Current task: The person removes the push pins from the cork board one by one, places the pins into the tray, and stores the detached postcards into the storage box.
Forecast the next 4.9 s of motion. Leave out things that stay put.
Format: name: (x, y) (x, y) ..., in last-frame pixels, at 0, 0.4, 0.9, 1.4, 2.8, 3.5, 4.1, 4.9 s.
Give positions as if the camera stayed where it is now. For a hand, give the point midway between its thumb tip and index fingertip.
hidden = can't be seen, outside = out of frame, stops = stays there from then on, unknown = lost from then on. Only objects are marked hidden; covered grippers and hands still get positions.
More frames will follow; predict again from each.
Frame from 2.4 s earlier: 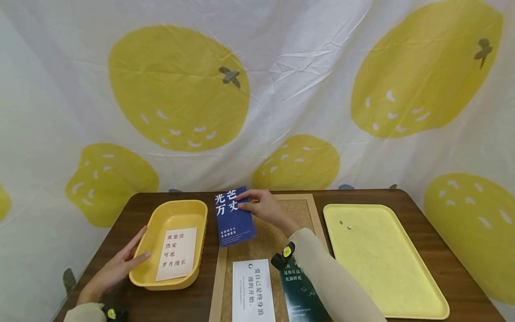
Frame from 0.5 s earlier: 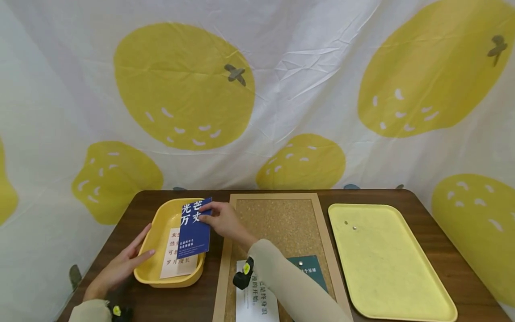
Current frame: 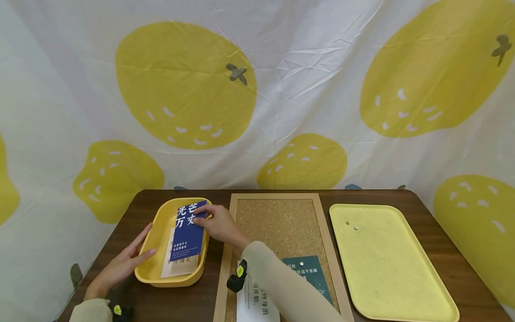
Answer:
blue postcard with white characters: (188, 231) (184, 233) (182, 234) (182, 237) (179, 248) stops
right hand: (200, 213) (198, 216) (195, 220) (194, 223) (194, 226) (194, 226) (197, 222) (218, 223)

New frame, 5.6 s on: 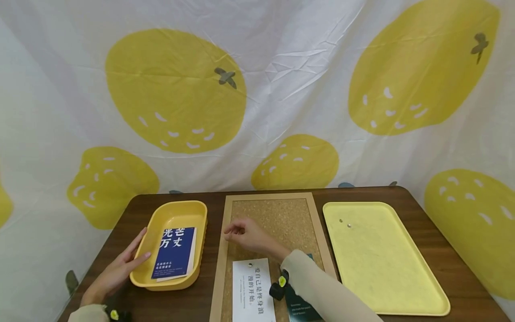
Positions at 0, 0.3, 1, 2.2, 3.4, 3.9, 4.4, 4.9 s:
left hand: (160, 235) (160, 235) (160, 235) (160, 235) (157, 232) (164, 230) (183, 231) (203, 237)
right hand: (231, 232) (241, 235) (252, 250) (251, 261) stops

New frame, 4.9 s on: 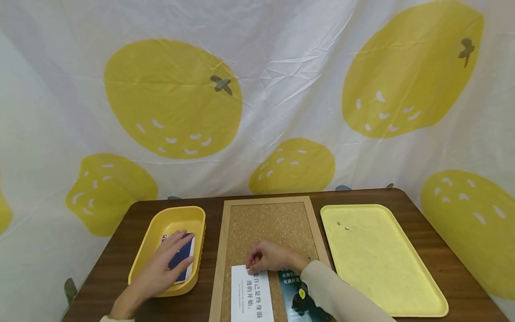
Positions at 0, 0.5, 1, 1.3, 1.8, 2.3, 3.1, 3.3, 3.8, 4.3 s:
left hand: (201, 241) (220, 254) (238, 274) (248, 286) (256, 305) unknown

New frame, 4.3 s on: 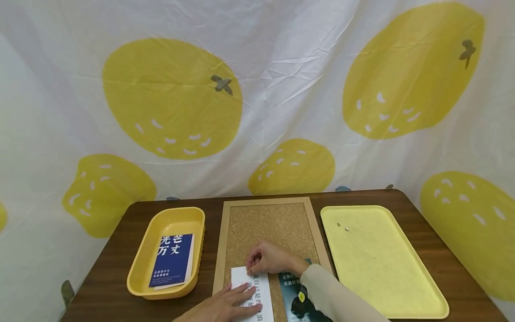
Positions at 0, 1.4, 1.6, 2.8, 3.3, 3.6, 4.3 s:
silver push pin: (248, 271) (248, 271) (248, 270) (247, 266) (252, 262) (263, 255) (277, 248)
right hand: (252, 266) (252, 264) (252, 263) (251, 260) (256, 254) (266, 248) (279, 244)

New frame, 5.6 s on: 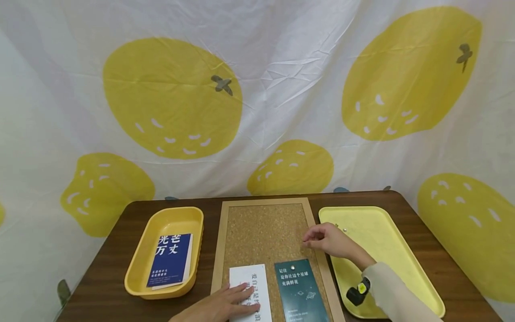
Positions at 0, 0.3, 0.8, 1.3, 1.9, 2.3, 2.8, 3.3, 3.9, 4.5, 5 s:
silver push pin: (303, 243) (311, 242) (324, 241) (334, 240) (340, 244) (341, 246) (341, 246) (342, 246) (342, 246) hidden hidden
right hand: (305, 239) (310, 238) (323, 235) (332, 235) (338, 238) (339, 240) (340, 239) (340, 238) (340, 239) (335, 238) (328, 238)

